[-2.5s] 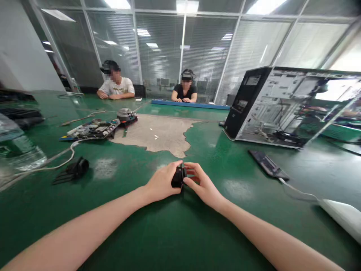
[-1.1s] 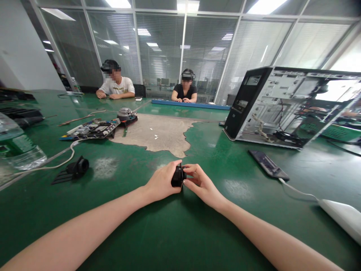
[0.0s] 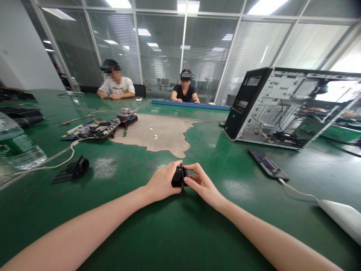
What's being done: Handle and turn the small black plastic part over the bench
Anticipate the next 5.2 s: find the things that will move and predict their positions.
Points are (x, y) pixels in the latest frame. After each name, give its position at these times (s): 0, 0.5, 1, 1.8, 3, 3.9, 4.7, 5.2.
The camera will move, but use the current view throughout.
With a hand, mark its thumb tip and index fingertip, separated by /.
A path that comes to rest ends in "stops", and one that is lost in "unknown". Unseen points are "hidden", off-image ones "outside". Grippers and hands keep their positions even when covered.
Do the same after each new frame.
left hand: (180, 186)/(183, 163) (180, 187)/(185, 164) (181, 186)/(183, 161) (183, 185)/(183, 166) (181, 189)/(185, 167) (180, 187)/(184, 168) (181, 183)/(185, 166) (183, 196)/(183, 166)

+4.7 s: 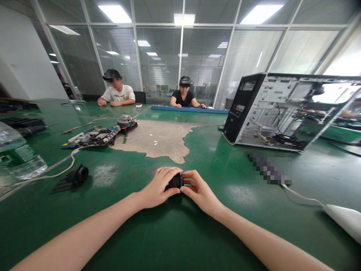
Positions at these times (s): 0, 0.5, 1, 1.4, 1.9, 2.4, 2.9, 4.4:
left hand: (180, 190)/(184, 172) (183, 203)/(182, 172) (181, 200)/(182, 174) (179, 196)/(183, 170) (179, 197)/(185, 175) (180, 198)/(184, 176) (181, 200)/(183, 175) (181, 197)/(183, 174)

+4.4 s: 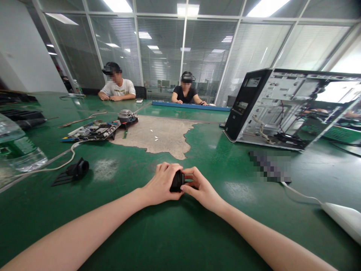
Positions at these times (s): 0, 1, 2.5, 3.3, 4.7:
left hand: (181, 192)/(183, 170) (181, 192)/(183, 170) (182, 192)/(184, 170) (181, 186)/(184, 169) (182, 184)/(185, 169)

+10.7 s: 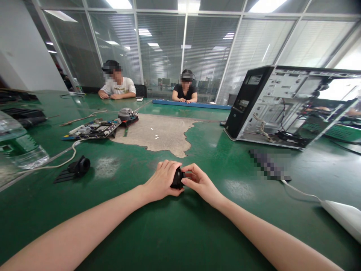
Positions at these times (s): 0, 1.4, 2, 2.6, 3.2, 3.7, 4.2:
right hand: (183, 180)/(183, 172) (188, 178)/(188, 166) (181, 185)/(184, 174) stops

